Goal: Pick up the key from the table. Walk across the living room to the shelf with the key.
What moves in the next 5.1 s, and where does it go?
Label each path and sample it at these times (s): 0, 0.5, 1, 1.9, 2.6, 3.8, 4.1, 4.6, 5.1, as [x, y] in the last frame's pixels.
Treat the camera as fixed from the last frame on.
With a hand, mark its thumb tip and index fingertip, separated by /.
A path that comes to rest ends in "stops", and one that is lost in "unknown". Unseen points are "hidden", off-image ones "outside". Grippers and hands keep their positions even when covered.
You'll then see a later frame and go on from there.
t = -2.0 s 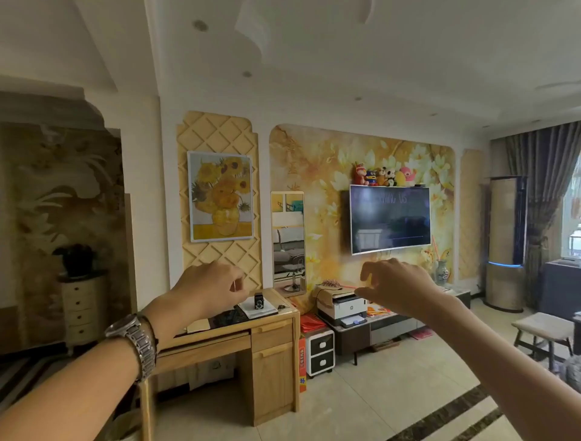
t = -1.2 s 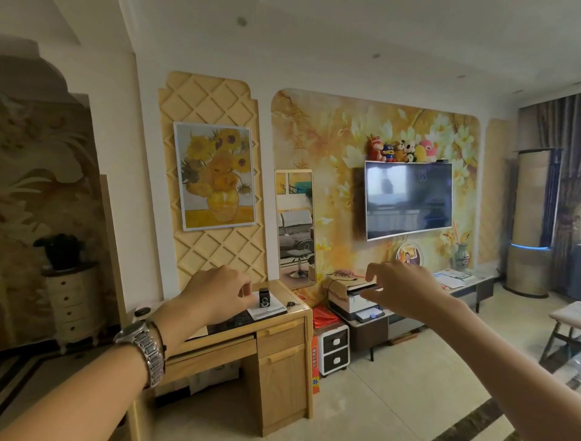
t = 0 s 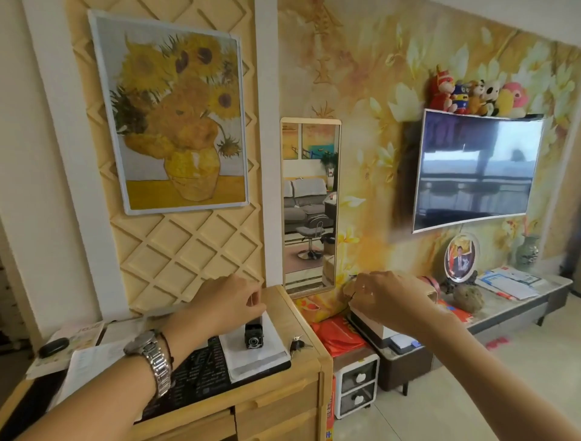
bunch of keys on a ring: [298, 345] [298, 345] [298, 345] [299, 342] [291, 311] [166, 220] [33, 259] hidden hidden
left hand: [268, 301]/[259, 304] [278, 292]/[273, 294] [289, 316]/[287, 319] [296, 333]/[295, 336] [291, 304]/[290, 306] [161, 204]/[156, 209] [20, 234]/[14, 244] unknown
right hand: [349, 293]/[349, 279] [315, 287]/[320, 293] [310, 316]/[310, 312] [310, 333]/[308, 331] [304, 307]/[303, 305] [184, 210]/[180, 206] [59, 231]/[54, 226] unknown

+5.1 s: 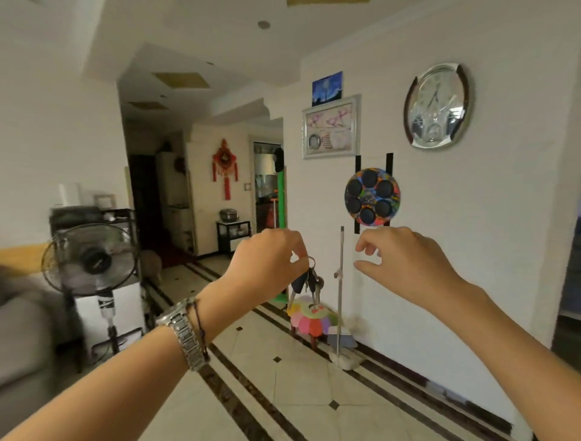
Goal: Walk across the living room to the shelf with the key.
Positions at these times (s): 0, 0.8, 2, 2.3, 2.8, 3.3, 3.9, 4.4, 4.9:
bunch of keys on a ring: [307, 282] [203, 251] [192, 218] [185, 210] [188, 209] [184, 206] [169, 205] [157, 212] [149, 218]
left hand: [309, 255]/[306, 252] [202, 234]/[199, 233] [192, 210]/[190, 211] [185, 202]/[185, 203] [189, 203]/[188, 203] [183, 200]/[182, 201] [168, 201]/[167, 202] [155, 208]/[153, 209] [147, 215]/[145, 215]
right hand: [353, 258]/[354, 245] [233, 230]/[235, 225] [207, 211]/[207, 208] [198, 202]/[199, 200] [200, 202]/[200, 200] [195, 199]/[194, 197] [177, 199]/[176, 197] [162, 203]/[161, 202] [148, 214]/[146, 213]

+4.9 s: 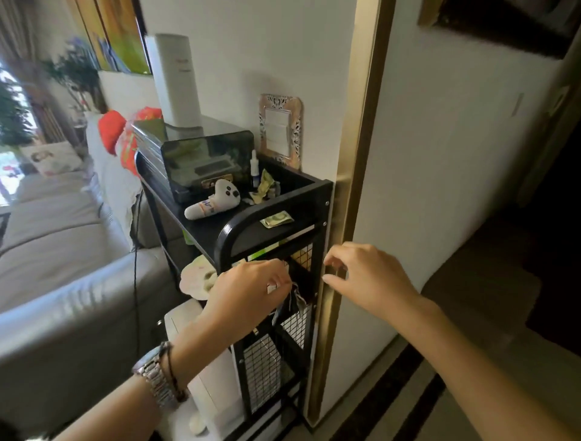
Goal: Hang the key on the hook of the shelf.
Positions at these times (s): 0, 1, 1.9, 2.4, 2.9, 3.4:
bunch of keys on a ring: [290, 303] [291, 327] [278, 317] stops
left hand: [291, 278]/[293, 273] [283, 323]/[280, 319] [269, 301]/[266, 298] [268, 302]/[266, 300] [264, 300]/[263, 298] [263, 303]/[262, 301]
right hand: [322, 272]/[323, 259] [306, 268]/[295, 240] [303, 265]/[295, 240] stops

